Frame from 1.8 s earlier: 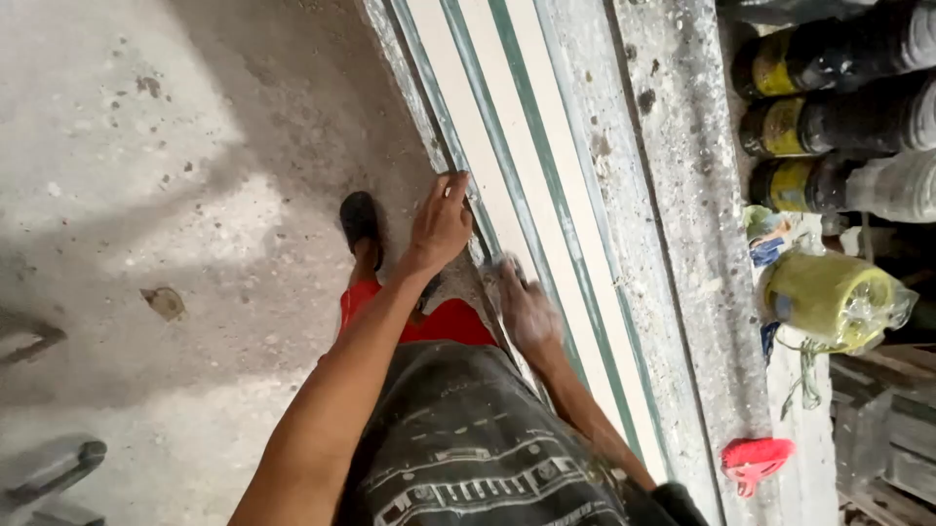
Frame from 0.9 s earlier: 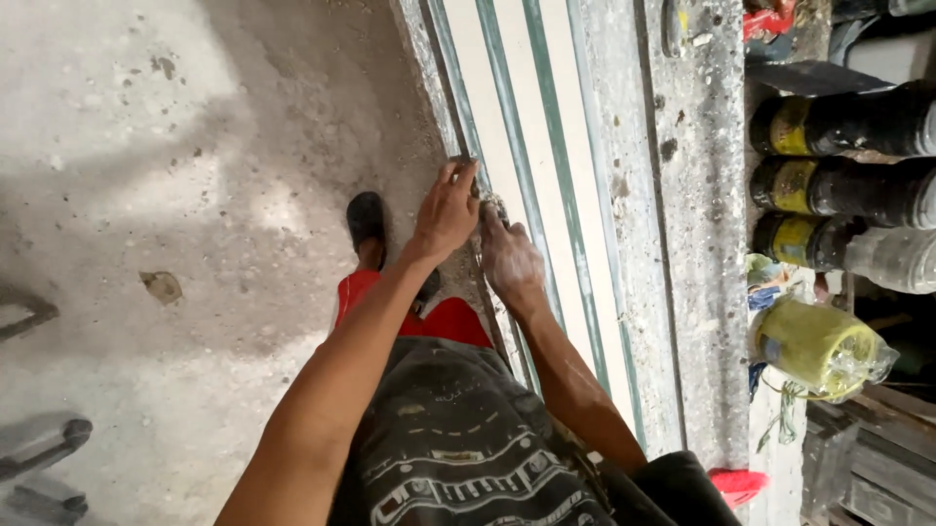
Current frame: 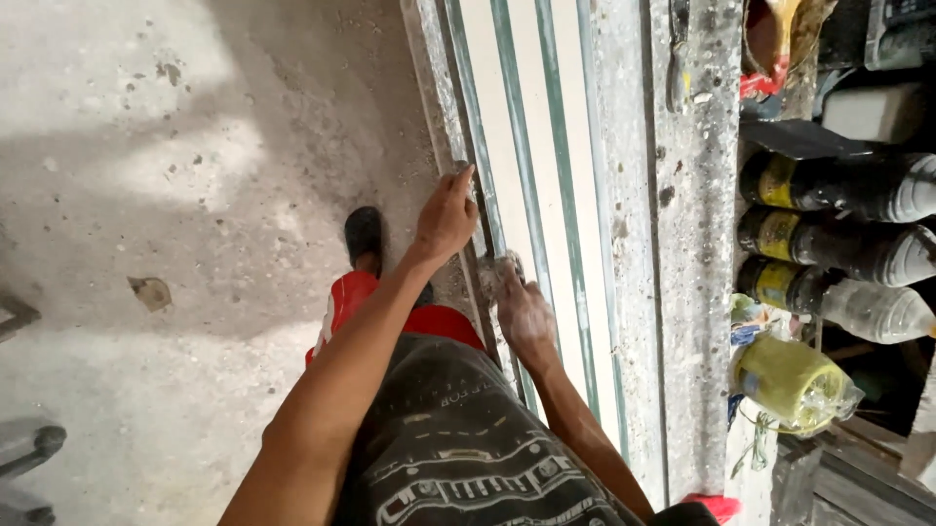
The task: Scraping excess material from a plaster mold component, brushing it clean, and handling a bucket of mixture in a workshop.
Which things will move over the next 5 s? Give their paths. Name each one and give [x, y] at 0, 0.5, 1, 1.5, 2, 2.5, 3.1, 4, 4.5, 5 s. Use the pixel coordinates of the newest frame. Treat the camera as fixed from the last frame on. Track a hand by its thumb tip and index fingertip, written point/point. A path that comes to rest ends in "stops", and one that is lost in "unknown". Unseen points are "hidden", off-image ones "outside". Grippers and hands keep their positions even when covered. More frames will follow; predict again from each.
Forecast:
small whitish scrubbing wad: [509, 263] [512, 257] [490, 189] [496, 219] [499, 219] [538, 438] [573, 405] [592, 349] [585, 302] [587, 287]
left hand: [467, 200]/[469, 167] [463, 200]/[462, 164] [457, 203]/[459, 165] [454, 210]/[457, 172] [457, 211]/[458, 171] [491, 298]/[516, 269] [450, 184]/[429, 136] [544, 255]/[511, 179] stops
right hand: [496, 289]/[500, 263] [503, 288]/[505, 259] [479, 224]/[480, 191] [493, 237]/[488, 216] [487, 249]/[490, 227] [534, 455]/[532, 439] [561, 424]/[573, 407] [592, 370]/[594, 347] [585, 325]/[588, 302] [586, 305]/[585, 284]

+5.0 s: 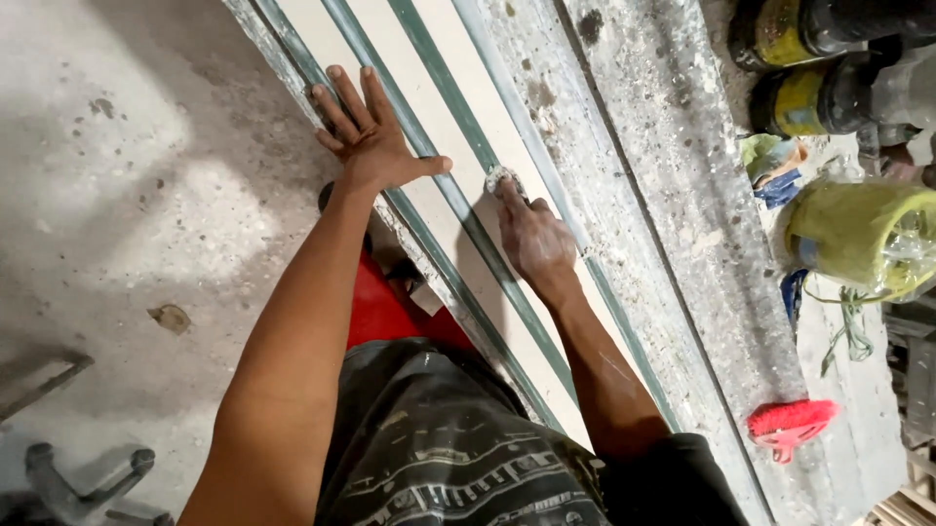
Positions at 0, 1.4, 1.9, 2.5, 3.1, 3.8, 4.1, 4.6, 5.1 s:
small whitish scrubbing wad: [502, 181] [560, 324] [516, 306] [474, 230] [441, 186] [478, 248] [381, 89] [417, 137] [387, 104]
left hand: [449, 160]/[365, 73] [445, 156]/[363, 72] [448, 153]/[364, 70] [446, 156]/[367, 75] [422, 117]/[370, 70] [430, 119]/[383, 81] [396, 109]/[361, 69] outside outside
right hand: [501, 203]/[504, 179] [556, 352]/[565, 325] [513, 329]/[517, 301] [478, 257]/[483, 226] [437, 209]/[439, 183] [464, 270]/[477, 249] [379, 124]/[385, 91] [402, 165]/[415, 140] [383, 137]/[397, 113]

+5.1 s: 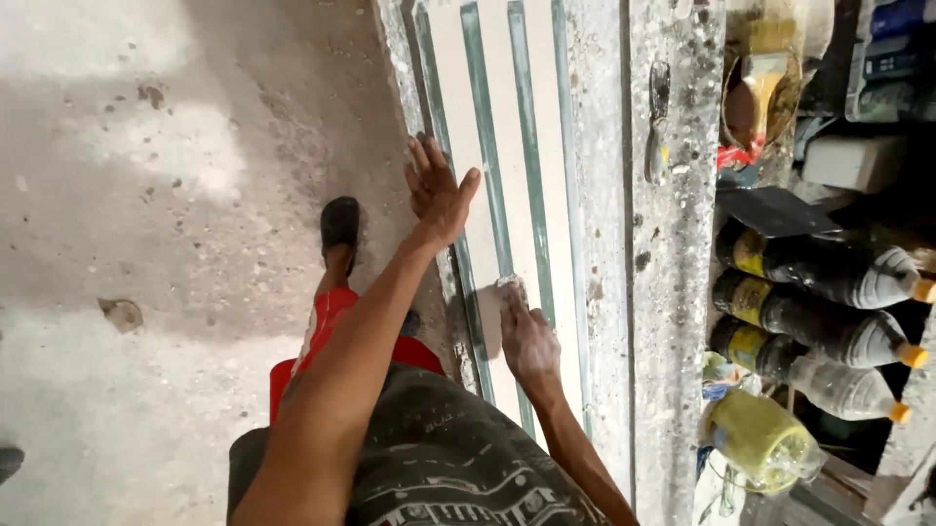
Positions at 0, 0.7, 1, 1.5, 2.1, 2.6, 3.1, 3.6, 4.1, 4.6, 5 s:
small whitish scrubbing wad: [510, 286] [501, 236] [476, 54] [466, 13] [486, 137] [553, 350] [587, 414] [588, 413] [596, 437] [589, 413] [590, 417]
left hand: [477, 165]/[433, 137] [479, 176]/[433, 143] [475, 181]/[430, 151] [475, 200]/[428, 145] [473, 207]/[430, 156] [507, 184]/[475, 132] [559, 193]/[530, 147] [554, 187]/[529, 145] [564, 193]/[538, 151] [561, 189]/[534, 144] [567, 189]/[543, 147]
right hand: [504, 313]/[511, 290] [490, 263]/[500, 241] [466, 78]/[474, 69] [453, 35]/[460, 26] [483, 151]/[491, 142] [543, 373]/[554, 354] [584, 433]/[589, 414] [593, 430]/[586, 415] [595, 456]/[603, 439] [584, 431]/[591, 413] [587, 435]/[590, 416]

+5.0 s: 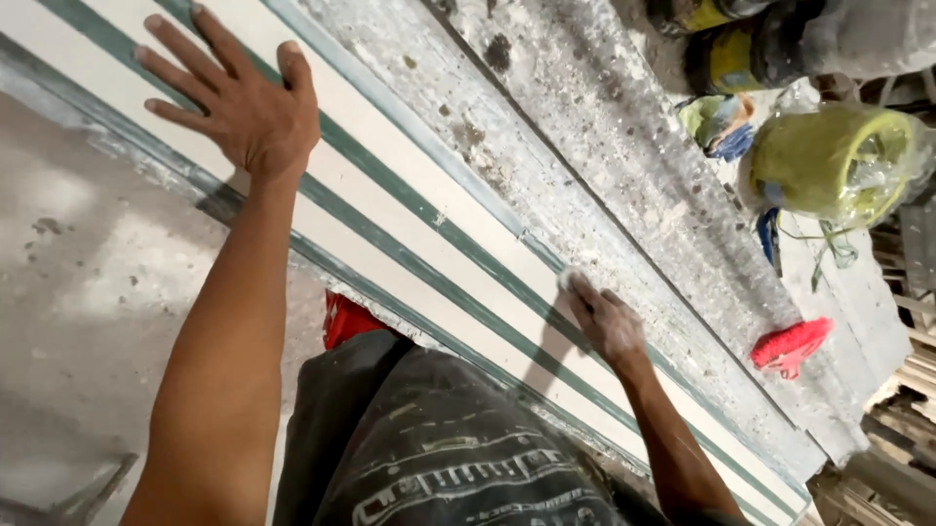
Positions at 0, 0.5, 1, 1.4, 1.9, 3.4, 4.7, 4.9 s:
small whitish scrubbing wad: [570, 278] [540, 246] [508, 233] [540, 256] [530, 240] [512, 229] [381, 93] [462, 178]
right hand: [572, 300]/[574, 275] [541, 265]/[545, 242] [507, 255]/[509, 228] [542, 278]/[547, 253] [530, 263]/[536, 236] [510, 250]/[518, 223] [385, 109]/[383, 93] [463, 197]/[468, 174]

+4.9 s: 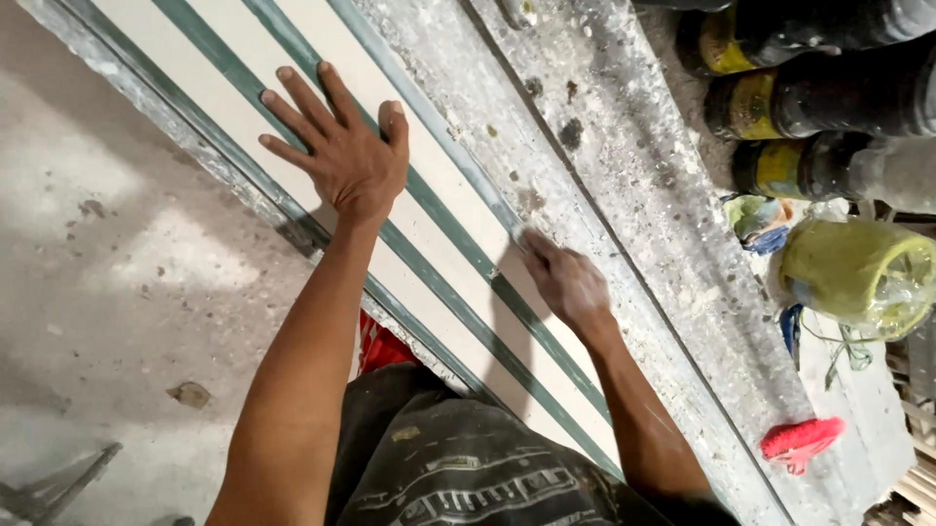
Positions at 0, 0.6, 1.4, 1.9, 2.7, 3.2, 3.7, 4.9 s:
small whitish scrubbing wad: [525, 235] [524, 217] [460, 147] [455, 156] [543, 252] [422, 100] [391, 90] outside
left hand: [396, 104]/[322, 64] [398, 103]/[324, 63] [394, 103]/[320, 65] [396, 109]/[327, 70] [393, 105]/[331, 64] [385, 104]/[327, 63] [348, 82]/[316, 42] outside
right hand: [525, 253]/[529, 231] [530, 229]/[519, 216] [460, 169]/[462, 148] [455, 181]/[454, 158] [536, 273]/[539, 254] [417, 122]/[425, 108] [391, 114]/[404, 96] outside

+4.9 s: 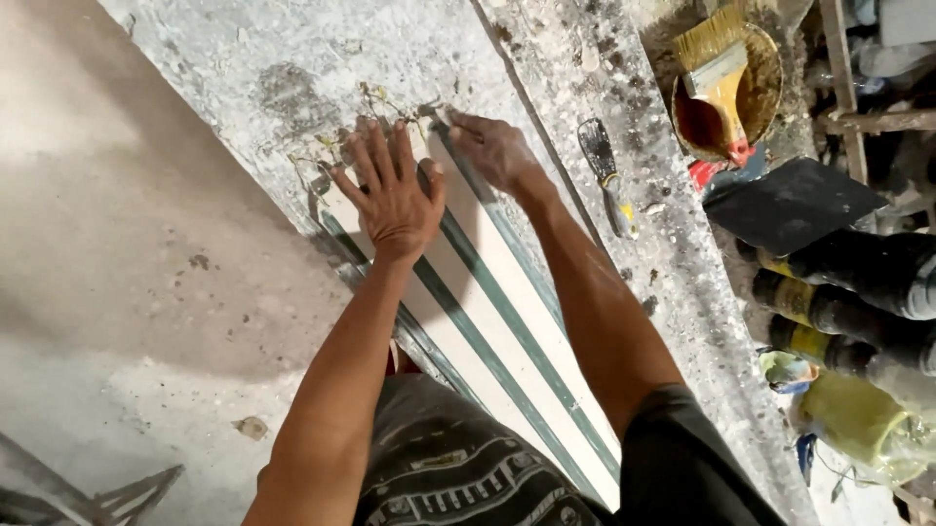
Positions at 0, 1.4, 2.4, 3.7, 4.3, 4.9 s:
small whitish scrubbing wad: [448, 117] [469, 183] [491, 195] [585, 332] [506, 238] [508, 235]
left hand: [434, 161]/[402, 122] [430, 161]/[394, 123] [434, 164]/[398, 125] [388, 176]/[361, 173] [381, 176]/[347, 148] [386, 181]/[351, 150]
right hand: [445, 135]/[449, 123] [465, 205]/[470, 180] [486, 216]/[496, 200] [590, 352]/[580, 326] [499, 261]/[506, 238] [499, 258]/[509, 243]

